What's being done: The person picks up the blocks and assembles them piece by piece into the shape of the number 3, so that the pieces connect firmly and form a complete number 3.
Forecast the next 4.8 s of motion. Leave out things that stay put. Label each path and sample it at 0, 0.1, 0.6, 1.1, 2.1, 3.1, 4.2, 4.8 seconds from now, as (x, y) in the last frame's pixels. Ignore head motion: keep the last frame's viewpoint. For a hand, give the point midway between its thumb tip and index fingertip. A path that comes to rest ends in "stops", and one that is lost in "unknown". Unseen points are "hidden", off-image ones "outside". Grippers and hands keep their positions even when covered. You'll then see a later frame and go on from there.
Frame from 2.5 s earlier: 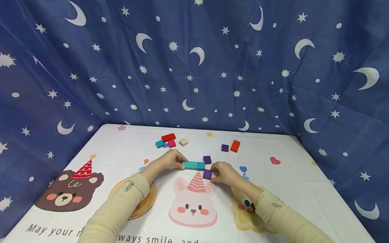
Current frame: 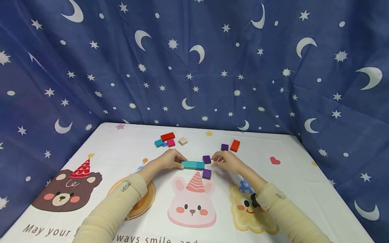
purple square block: (225, 147) (225, 147) (225, 147) (225, 148) (223, 146) (222, 146) (218, 154) (212, 175)
right hand: (212, 162) (213, 160) (223, 151) (222, 147) (223, 146) (220, 146) (217, 155) (210, 177)

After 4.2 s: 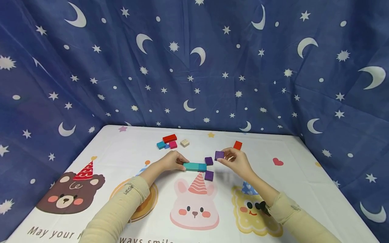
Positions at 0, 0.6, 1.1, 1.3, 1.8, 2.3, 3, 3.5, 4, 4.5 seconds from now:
purple square block: (219, 155) (214, 176) (206, 184) stops
right hand: (219, 157) (212, 178) (206, 186) stops

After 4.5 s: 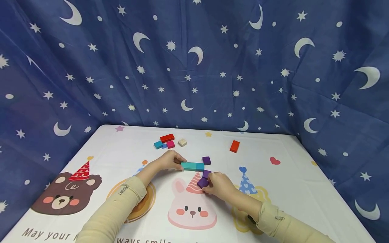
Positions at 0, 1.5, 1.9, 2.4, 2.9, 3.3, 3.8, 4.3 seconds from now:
left hand: (184, 165) (182, 143) (183, 141) (184, 139) (184, 142) (183, 143) (178, 146) (177, 150)
right hand: (205, 188) (223, 162) (230, 151) (231, 146) (232, 146) (233, 148) (237, 149) (239, 152)

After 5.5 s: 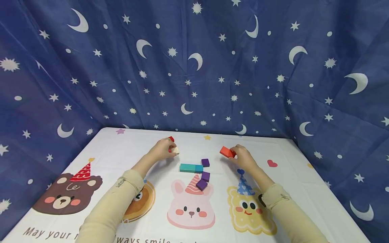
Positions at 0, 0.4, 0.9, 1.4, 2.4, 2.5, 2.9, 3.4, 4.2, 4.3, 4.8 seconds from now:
orange rectangular block: (227, 153) (223, 154) (214, 157) (200, 164) (187, 179) (186, 182) (184, 186) (185, 187) stops
cream square block: (176, 151) (175, 156) (175, 161) (173, 165) (163, 174) (163, 174) (163, 175) (163, 176) (170, 179) (171, 180) (175, 181)
left hand: (175, 151) (176, 157) (176, 162) (174, 166) (164, 176) (164, 176) (164, 177) (164, 178) (171, 181) (172, 182) (176, 181)
right hand: (229, 155) (224, 157) (215, 160) (201, 166) (189, 181) (188, 184) (186, 188) (191, 189) (192, 190) stops

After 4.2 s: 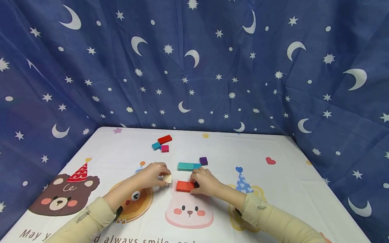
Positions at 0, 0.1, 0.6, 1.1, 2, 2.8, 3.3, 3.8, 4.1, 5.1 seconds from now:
left hand: (169, 181) (170, 181) (173, 181) (174, 182) (173, 183) (176, 184) (177, 175) (173, 162) (172, 159) (167, 149)
right hand: (190, 189) (190, 189) (191, 191) (191, 191) (191, 191) (189, 187) (190, 180) (191, 166) (192, 164) (194, 159)

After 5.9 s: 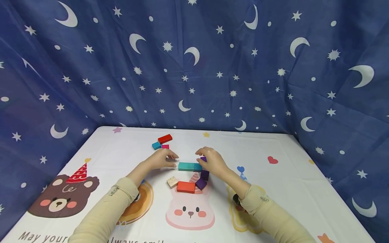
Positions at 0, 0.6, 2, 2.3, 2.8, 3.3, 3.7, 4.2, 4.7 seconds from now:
pink square block: (165, 146) (165, 146) (165, 146) (164, 149) (166, 152) (173, 148) (179, 146) (186, 146) (197, 147)
left hand: (176, 161) (180, 167) (148, 164) (150, 166) (158, 166) (169, 165) (178, 165) stops
right hand: (196, 157) (188, 152) (168, 148) (167, 151) (167, 153) (174, 149) (179, 149) (186, 147) (196, 148)

